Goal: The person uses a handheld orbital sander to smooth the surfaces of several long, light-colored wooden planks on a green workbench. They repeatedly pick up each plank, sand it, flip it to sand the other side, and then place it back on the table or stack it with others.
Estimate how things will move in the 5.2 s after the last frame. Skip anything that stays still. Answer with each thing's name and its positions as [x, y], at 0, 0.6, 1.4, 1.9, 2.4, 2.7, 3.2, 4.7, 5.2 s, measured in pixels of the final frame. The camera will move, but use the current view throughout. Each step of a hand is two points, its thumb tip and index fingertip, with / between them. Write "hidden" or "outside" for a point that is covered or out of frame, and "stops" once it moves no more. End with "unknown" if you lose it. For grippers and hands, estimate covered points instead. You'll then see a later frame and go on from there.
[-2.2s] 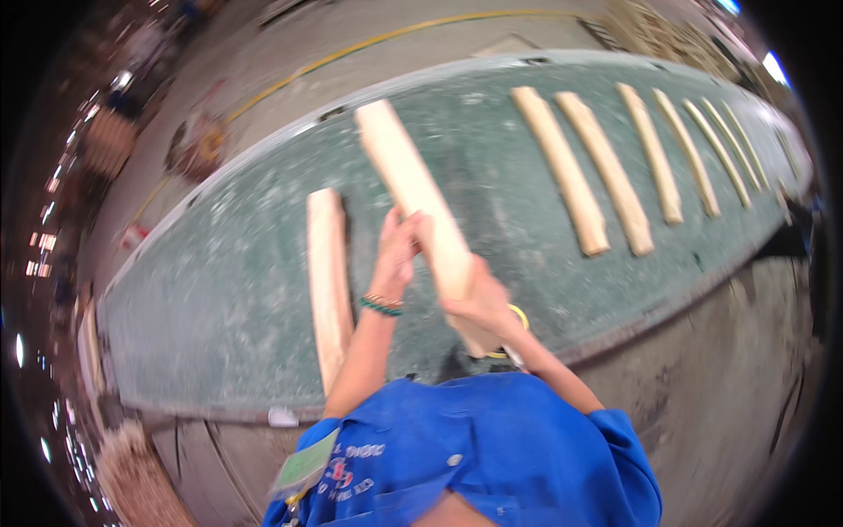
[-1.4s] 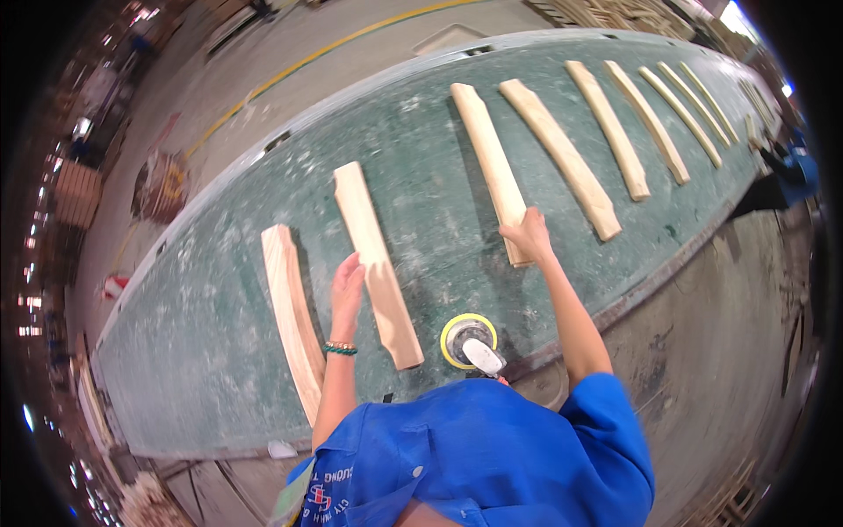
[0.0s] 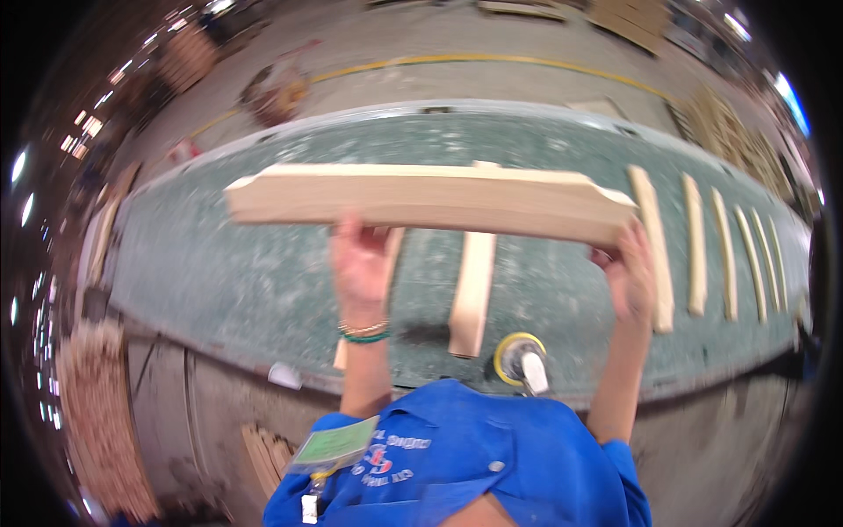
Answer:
light wooden plank with notched ends: [428, 200] [403, 209] [361, 262] [352, 270] stops
light wooden plank with notched ends: [655, 246] [655, 246] [660, 245] [634, 246] [534, 231] [532, 227] [525, 232] [431, 267] [395, 264]
left hand: [338, 219]/[353, 199] [382, 207]/[383, 193] [376, 273]/[348, 247] [385, 247]/[358, 220] [513, 217]/[514, 191] [463, 213]/[463, 183] [445, 229]/[442, 185] [431, 264]/[431, 250] [410, 282]/[402, 259]
right hand: [623, 230]/[612, 208] [576, 266]/[576, 246] [641, 298]/[664, 285] [616, 289]/[628, 292] [615, 328]/[639, 275] [661, 287]/[667, 258] [667, 281]/[657, 255] [559, 339]/[550, 311] [529, 339]/[522, 323]

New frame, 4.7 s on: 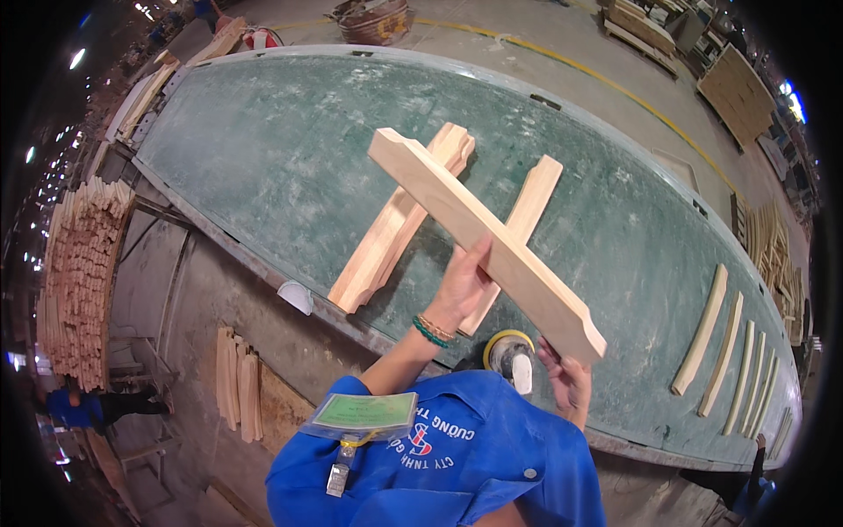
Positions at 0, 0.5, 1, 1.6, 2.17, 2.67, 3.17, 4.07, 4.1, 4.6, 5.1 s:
light wooden plank with notched ends: [485, 240] [452, 223] [482, 244] [512, 245] [508, 227] [544, 247] [508, 234] [539, 260] [546, 261] [537, 255] [537, 255]
left hand: [487, 237]/[489, 224] [461, 246]/[458, 221] [484, 216]/[486, 211] [519, 249]/[501, 214] [510, 255]/[508, 216] [506, 214]/[488, 177] [513, 254]/[499, 232] [544, 269]/[526, 241] [547, 268]/[529, 241] [524, 261]/[518, 253] [518, 254]/[505, 249]
right hand: [566, 358]/[566, 328] [539, 346]/[537, 327] [559, 358]/[563, 343] [541, 370]/[552, 355] [550, 347]/[575, 315] [542, 285]/[561, 268] [510, 276]/[521, 260] [614, 373]/[645, 365] [617, 376]/[649, 367] [651, 396]/[671, 401] [662, 360]/[681, 370]

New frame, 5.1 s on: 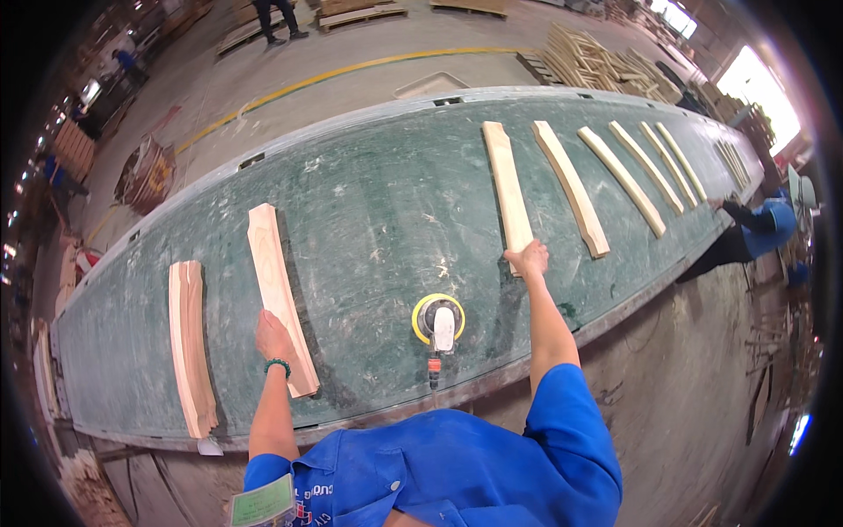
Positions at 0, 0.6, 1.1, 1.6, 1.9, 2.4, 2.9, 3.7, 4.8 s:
light wooden plank with notched ends: [508, 195] [307, 263] [232, 293] [203, 328] [181, 356] [240, 350] [249, 381] [249, 305] [249, 302]
curved light wooden plank: [574, 187] [574, 187] [574, 187] [574, 187] [574, 187] [574, 187] [574, 187] [574, 187] [557, 180]
left hand: [266, 310]/[265, 311] [282, 272]/[286, 234] [190, 331]/[190, 281] [213, 342]/[202, 283] [220, 355]/[205, 289] [236, 326]/[240, 313] [291, 383]/[279, 328] [270, 313]/[256, 300] [255, 310]/[246, 320]
right hand: [503, 250]/[537, 236] [467, 324]/[462, 259] [420, 248]/[412, 217] [435, 244]/[422, 222] [442, 243]/[429, 222] [329, 401]/[325, 356] [337, 376]/[293, 326] [280, 343]/[283, 325] [555, 238]/[581, 227]

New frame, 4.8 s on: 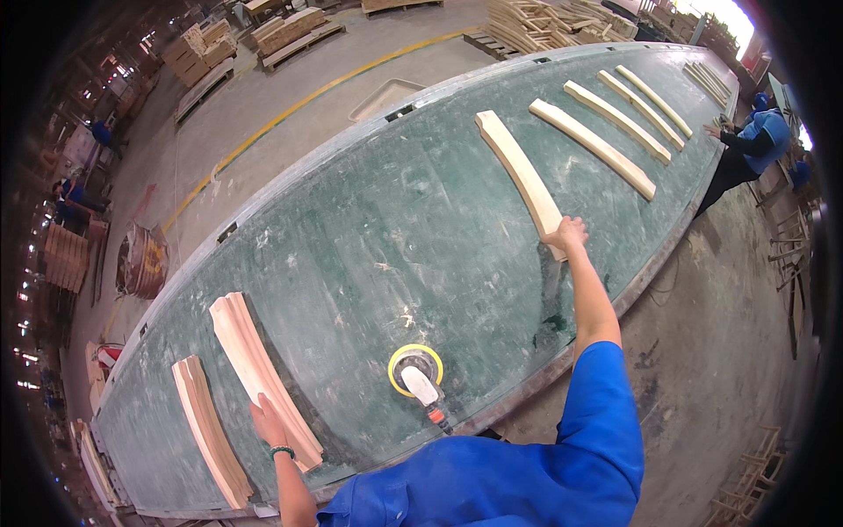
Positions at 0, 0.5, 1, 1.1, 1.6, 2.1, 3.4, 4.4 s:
curved light wooden plank: [523, 182] [400, 266] [234, 417] [227, 423] [210, 424] [207, 414] [258, 517] [209, 451]
left hand: [261, 392]/[258, 400] [271, 381]/[247, 372] [243, 413]/[236, 384] [235, 421]/[226, 390] [227, 429]/[214, 403] [224, 435]/[216, 402] [243, 503]/[232, 500] [209, 457]/[224, 439]
right hand: [539, 241]/[565, 220] [454, 333]/[471, 288] [410, 348]/[402, 300] [402, 331]/[388, 297] [369, 323]/[355, 297] [360, 314]/[352, 289] [316, 501]/[292, 475] [205, 442]/[218, 438]

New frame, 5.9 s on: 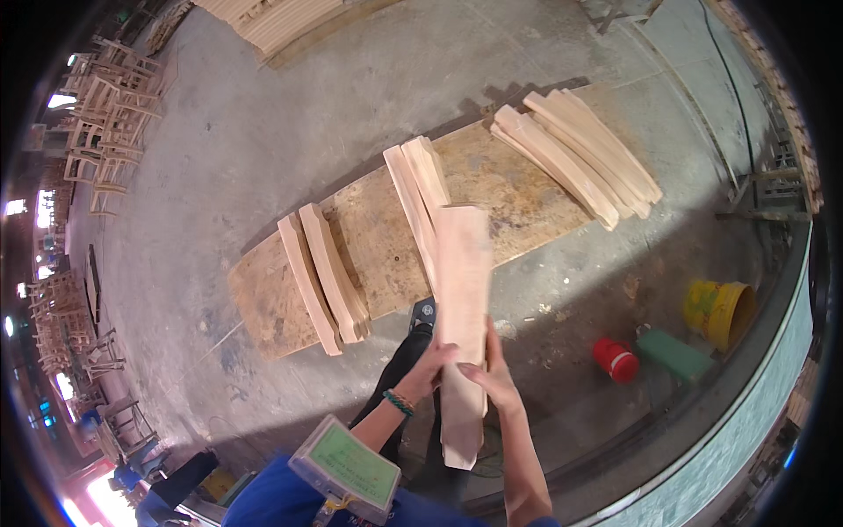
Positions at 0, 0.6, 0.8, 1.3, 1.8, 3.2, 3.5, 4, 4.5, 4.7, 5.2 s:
light wooden plank with notched ends: [461, 337] [386, 228] [379, 221] [397, 221] stops
curved light wooden plank: [462, 329] [382, 232] [395, 223] [411, 216] [425, 211] stops
curved light wooden plank: [461, 343] [393, 233] [375, 213] [391, 228] stops
left hand: [454, 348]/[458, 325] [373, 221]/[378, 223] [395, 220]/[389, 220] [424, 230]/[407, 221] [425, 225]/[410, 216] [458, 378]/[445, 356] [451, 393]/[443, 389] [555, 428]/[549, 416] outside outside outside
right hand: [457, 368]/[485, 316] [376, 244]/[395, 218] [397, 252]/[413, 231] [444, 240]/[452, 215] [451, 228]/[464, 202] [433, 434]/[439, 426] outside outside outside outside outside

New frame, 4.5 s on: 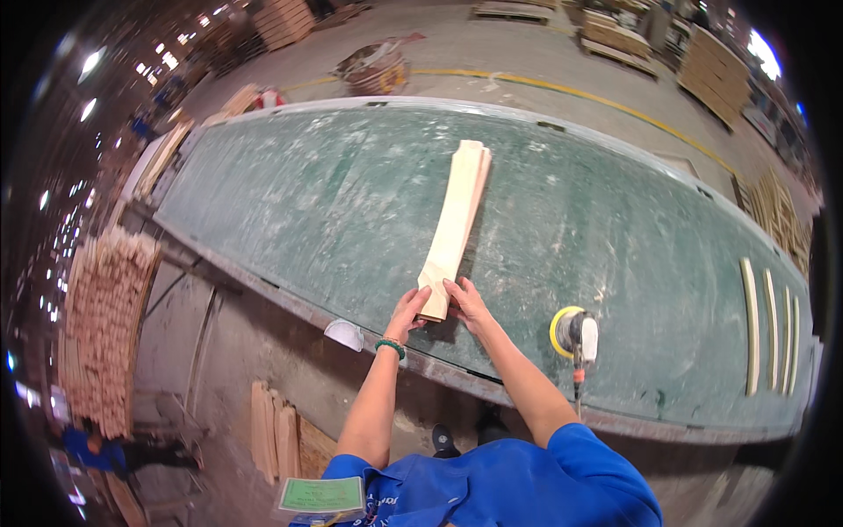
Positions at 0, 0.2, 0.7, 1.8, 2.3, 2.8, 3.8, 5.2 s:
light wooden plank with notched ends: [461, 231] [447, 228] [483, 330] [346, 517] outside outside outside outside
light wooden plank with notched ends: [457, 229] [444, 227] [473, 329] [346, 519] outside outside stops
light wooden plank with notched ends: [452, 228] [439, 226] [463, 329] [347, 522] outside outside outside outside
left hand: [425, 285]/[421, 287] [431, 288]/[438, 296] [474, 431]/[454, 430] outside outside outside outside outside/[475, 521]
right hand: [441, 279]/[450, 277] [442, 278]/[435, 280] [477, 301]/[458, 306] [356, 519]/[353, 504] outside outside outside outside

